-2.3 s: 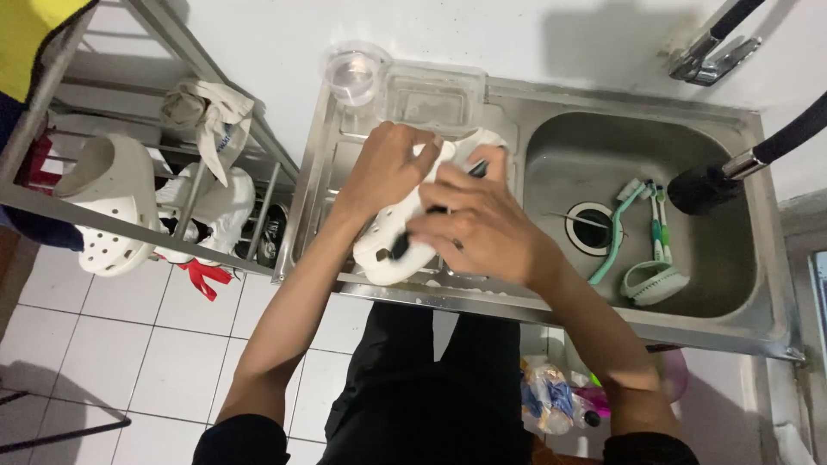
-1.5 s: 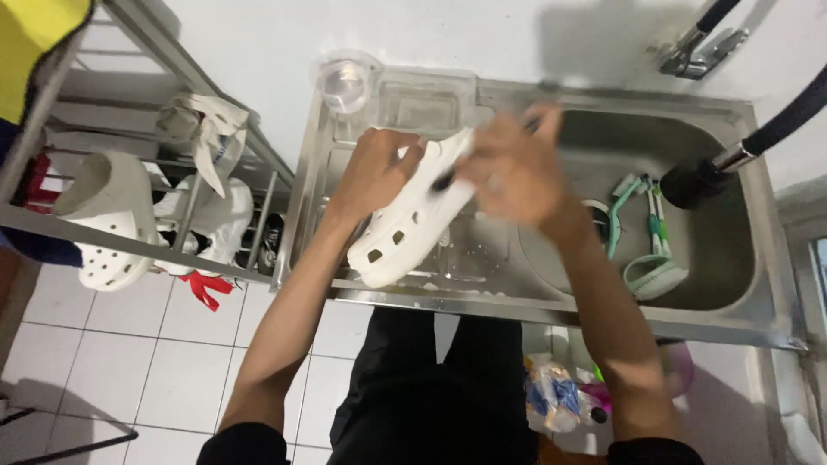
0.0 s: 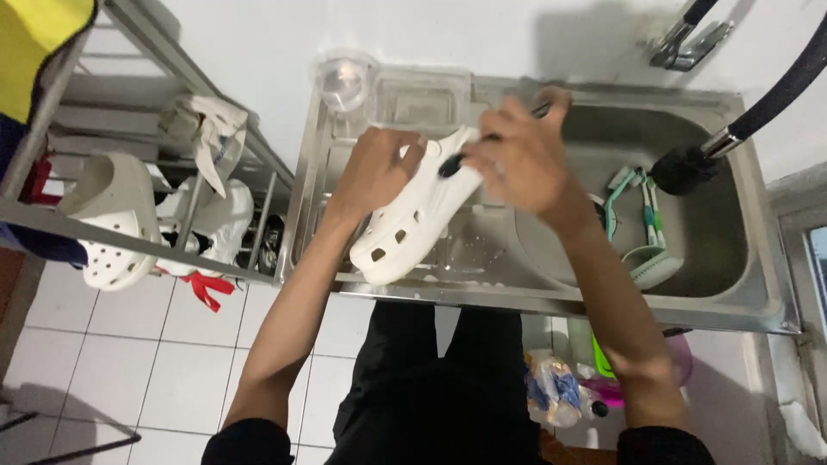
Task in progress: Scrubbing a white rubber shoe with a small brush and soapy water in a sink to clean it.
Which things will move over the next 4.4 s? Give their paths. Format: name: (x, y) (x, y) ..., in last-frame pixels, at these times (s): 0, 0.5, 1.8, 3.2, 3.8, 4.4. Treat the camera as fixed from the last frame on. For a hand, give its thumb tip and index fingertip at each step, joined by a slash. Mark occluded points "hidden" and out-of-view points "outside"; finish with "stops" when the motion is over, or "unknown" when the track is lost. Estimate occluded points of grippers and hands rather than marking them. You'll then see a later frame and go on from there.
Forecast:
white rubber clog: (416, 209) (414, 213) (421, 215) (412, 227) (424, 245) (427, 191)
small black brush: (494, 139) (496, 131) (503, 139) (462, 188) (498, 187) (516, 193)
left hand: (416, 143)/(417, 171) (415, 145)/(416, 173) (421, 146)/(421, 175) (428, 153)/(424, 178) (428, 246)/(434, 214) (420, 163)/(402, 118)
right hand: (471, 160)/(470, 162) (466, 156)/(468, 161) (478, 172)/(480, 173) (447, 212)/(438, 209) (472, 200)/(469, 195) (515, 201)/(503, 178)

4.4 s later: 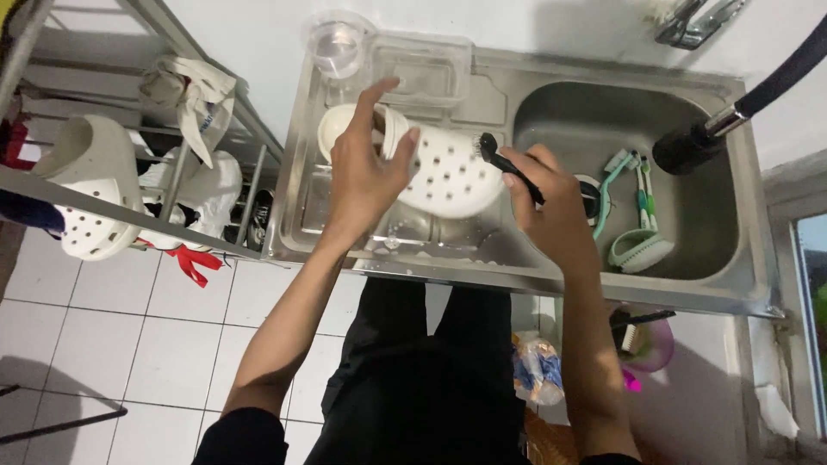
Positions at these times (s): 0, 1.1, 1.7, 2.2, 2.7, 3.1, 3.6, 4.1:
white rubber clog: (420, 165) (397, 148) stops
small black brush: (512, 169) (450, 211) (429, 213) stops
chrome faucet lever: (717, 15) (717, 15) (717, 15) (717, 15) (717, 15) (717, 15) (704, 7) (677, 36)
left hand: (414, 132)/(395, 83) (386, 181)/(402, 92) (406, 164)/(407, 99) (532, 189)/(552, 162) (642, 151)/(650, 136) (633, 137)/(647, 145) (616, 143)/(636, 148) (597, 142)/(606, 144)
right hand: (510, 175)/(499, 152) (463, 216)/(454, 201) (448, 200)/(440, 195) (588, 150)/(583, 142) (645, 166)/(629, 167) (741, 66)/(721, 55) (728, 9)/outside (613, 99)/(621, 96)

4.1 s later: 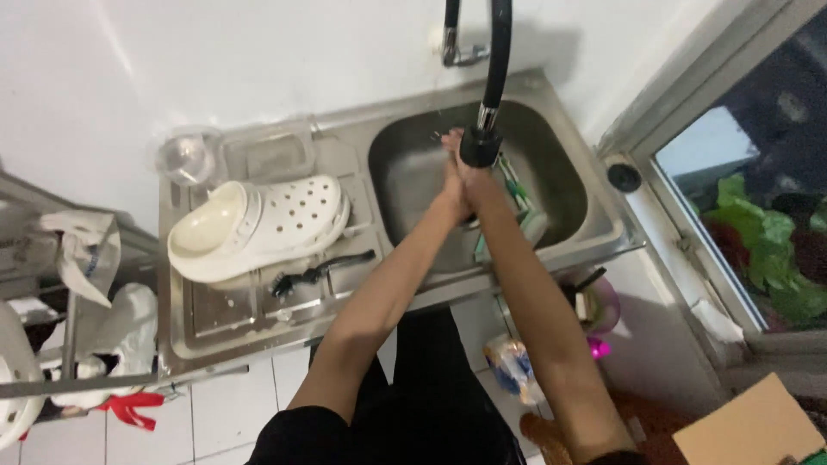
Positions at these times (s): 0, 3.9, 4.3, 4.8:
left hand: (452, 155)/(465, 153) (423, 159)/(436, 155) (428, 211)/(414, 178) (469, 246)/(461, 260)
right hand: (451, 116)/(459, 111) (417, 173)/(418, 194) (453, 204)/(454, 181) (483, 159)/(488, 162)

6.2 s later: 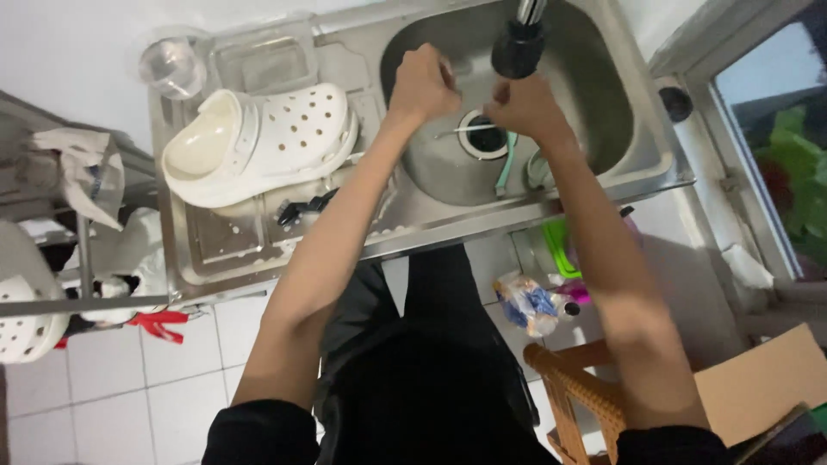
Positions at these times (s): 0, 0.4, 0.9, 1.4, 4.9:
left hand: (458, 100)/(439, 96) (451, 99)/(440, 81) (453, 98)/(465, 39) (434, 146)/(443, 139) unknown
right hand: (484, 106)/(497, 96) (489, 98)/(496, 80) (513, 62)/(520, 77) (490, 99)/(496, 86) (505, 306)/(518, 297)

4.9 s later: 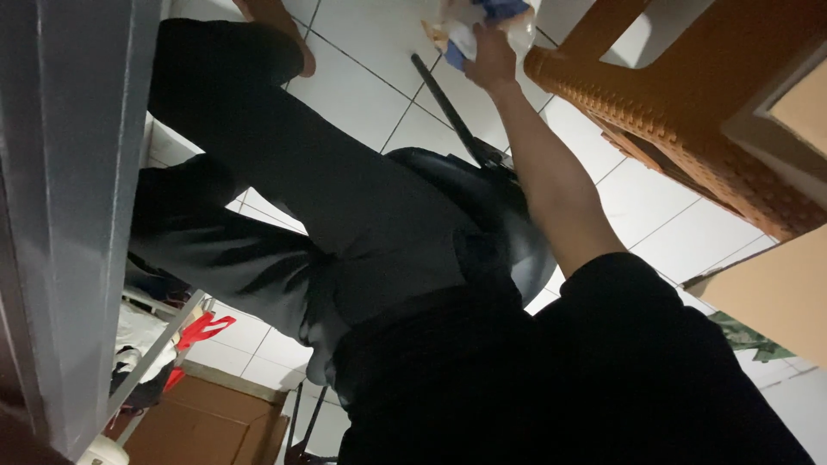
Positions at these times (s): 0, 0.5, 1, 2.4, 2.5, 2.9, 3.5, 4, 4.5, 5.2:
white paper tissue: hidden hidden (499, 38) outside outside outside hidden outside outside outside
right hand: (464, 63)/(473, 33) (477, 34)/(471, 26) (491, 37)/(508, 13) outside unknown

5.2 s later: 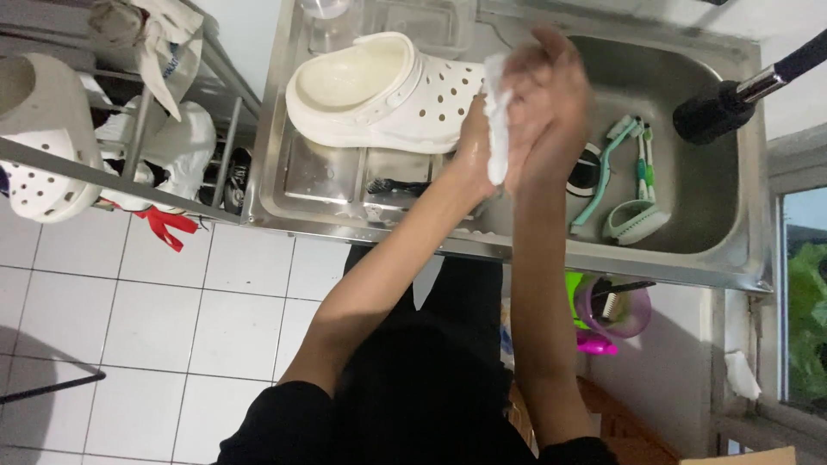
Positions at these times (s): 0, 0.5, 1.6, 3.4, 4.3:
white paper tissue: (498, 119) (512, 115) (539, 96) (532, 144) (558, 15)
left hand: (489, 68)/(523, 80) (499, 59)/(525, 50) (520, 132)/(563, 94) (546, 80)/(561, 89) outside
right hand: (559, 59)/(537, 31) (522, 129)/(528, 91) (569, 129)/(562, 82) outside/(501, 34) (563, 19)/(554, 14)

